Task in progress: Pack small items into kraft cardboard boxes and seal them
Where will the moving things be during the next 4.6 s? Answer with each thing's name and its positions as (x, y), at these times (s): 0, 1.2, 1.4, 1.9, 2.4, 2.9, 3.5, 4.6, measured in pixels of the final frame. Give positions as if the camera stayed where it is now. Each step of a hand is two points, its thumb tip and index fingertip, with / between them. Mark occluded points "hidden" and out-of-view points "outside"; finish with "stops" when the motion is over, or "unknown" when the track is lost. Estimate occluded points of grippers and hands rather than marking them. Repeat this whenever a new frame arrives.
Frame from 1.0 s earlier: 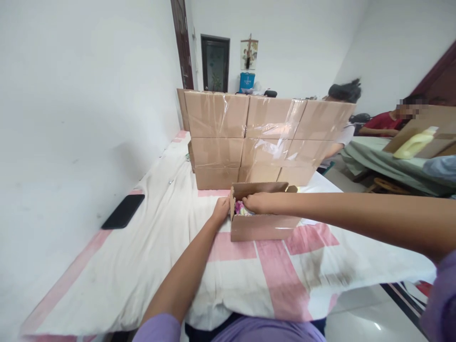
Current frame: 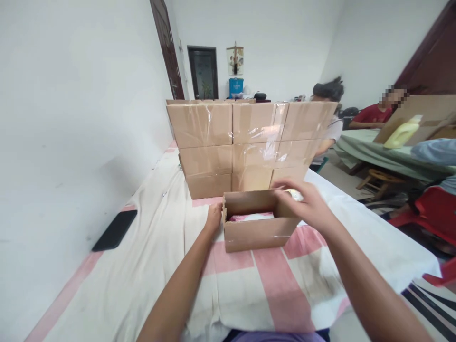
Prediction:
left hand: (227, 200)/(229, 200) (237, 209)/(238, 206) (233, 212)/(239, 208) (239, 215)/(241, 214) (260, 235)/(259, 214) stops
right hand: (280, 195)/(274, 190) (290, 215)/(288, 203) (290, 216)/(289, 203) (288, 216)/(288, 203) (287, 217)/(286, 204) (317, 210)/(315, 213) (304, 210)/(308, 209) (308, 217)/(312, 221)

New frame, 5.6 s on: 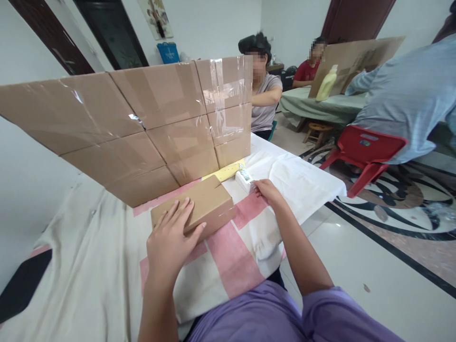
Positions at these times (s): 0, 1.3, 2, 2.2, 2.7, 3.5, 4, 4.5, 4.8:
strip of clear tape: (252, 182) (252, 181) (252, 183) (252, 185) (253, 188) (214, 241) (200, 243) (196, 207) (194, 191)
left hand: (199, 220)/(192, 202) (197, 221)/(192, 203) (198, 220)/(192, 203) (198, 220)/(192, 202) (197, 221)/(194, 202) (212, 239)/(216, 237) (180, 247)/(187, 248) (159, 230)/(163, 236) (180, 199)/(181, 206)
right hand: (252, 184)/(255, 188) (251, 181)/(262, 180) (252, 182)/(261, 181) (252, 185)/(261, 182) (252, 186)/(261, 183) (217, 243)/(221, 246) (216, 224)/(221, 221) (208, 185)/(205, 188) (209, 187)/(207, 193)

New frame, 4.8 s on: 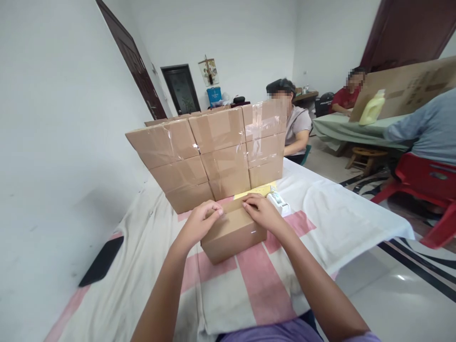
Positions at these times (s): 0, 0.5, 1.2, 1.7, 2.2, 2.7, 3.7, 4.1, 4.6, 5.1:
small kraft cardboard box: (233, 232) (233, 232) (233, 232) (233, 232) (232, 235) (231, 234) (234, 220) stops
small white sticker: hidden hidden hidden hidden hidden hidden (155, 189) (159, 191) (140, 213) (198, 236)
left hand: (223, 210)/(222, 217) (230, 212)/(227, 217) (234, 214)/(229, 218) (233, 214)/(229, 215) (231, 213)/(227, 208) (232, 213)/(229, 208) (157, 194)/(156, 195) (162, 188)/(160, 190) (139, 218)/(139, 222) (192, 243)/(196, 241)
right hand: (244, 204)/(242, 210) (244, 207)/(239, 208) (244, 207)/(240, 208) (244, 208)/(240, 208) (244, 209)/(240, 210) (245, 208)/(240, 209) (134, 269)/(128, 271) (149, 277)/(142, 274) (135, 262)/(132, 260) (206, 242)/(199, 245)

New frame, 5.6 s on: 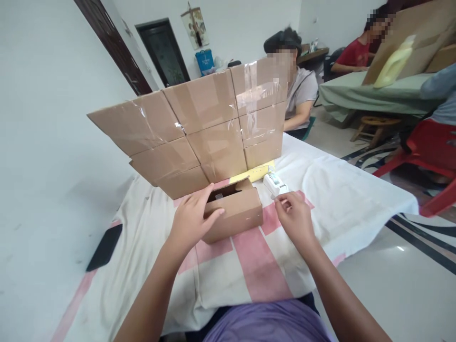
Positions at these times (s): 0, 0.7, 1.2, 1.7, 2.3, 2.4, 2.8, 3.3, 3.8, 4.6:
small kraft cardboard box: (229, 211) (220, 214) stops
small white sticker: (276, 199) (273, 204) (266, 202) (265, 200) (257, 183) (256, 180) (253, 172) (259, 193) stops
left hand: (219, 208)/(213, 185) (208, 212)/(211, 192) (209, 213)/(214, 193) unknown
right hand: (277, 200)/(275, 201) (267, 204)/(266, 205) (257, 205)/(263, 204) (260, 207)/(263, 203) (253, 173)/(248, 172) (251, 177)/(245, 176) (250, 176)/(253, 174) (256, 195)/(259, 198) (252, 197)/(258, 200) (253, 194)/(260, 199)

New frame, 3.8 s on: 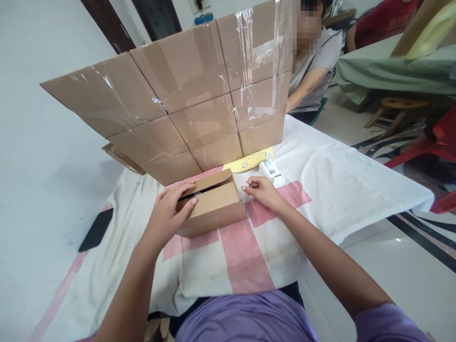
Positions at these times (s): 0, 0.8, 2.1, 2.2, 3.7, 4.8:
small kraft cardboard box: (209, 203) (207, 204) (208, 203) (208, 203) (200, 206) (202, 203)
small white sticker: (246, 186) (247, 184) (243, 183) (243, 183) (245, 184) (262, 190)
left hand: (194, 199)/(195, 185) (190, 199)/(180, 193) (196, 195)/(197, 197) (197, 196)/(199, 198) (216, 212)/(202, 192) (215, 212)/(200, 191)
right hand: (240, 188)/(248, 190) (243, 184)/(251, 189) (241, 182)/(238, 184) (241, 181)/(239, 184) (242, 183)/(240, 186) (257, 187)/(261, 196)

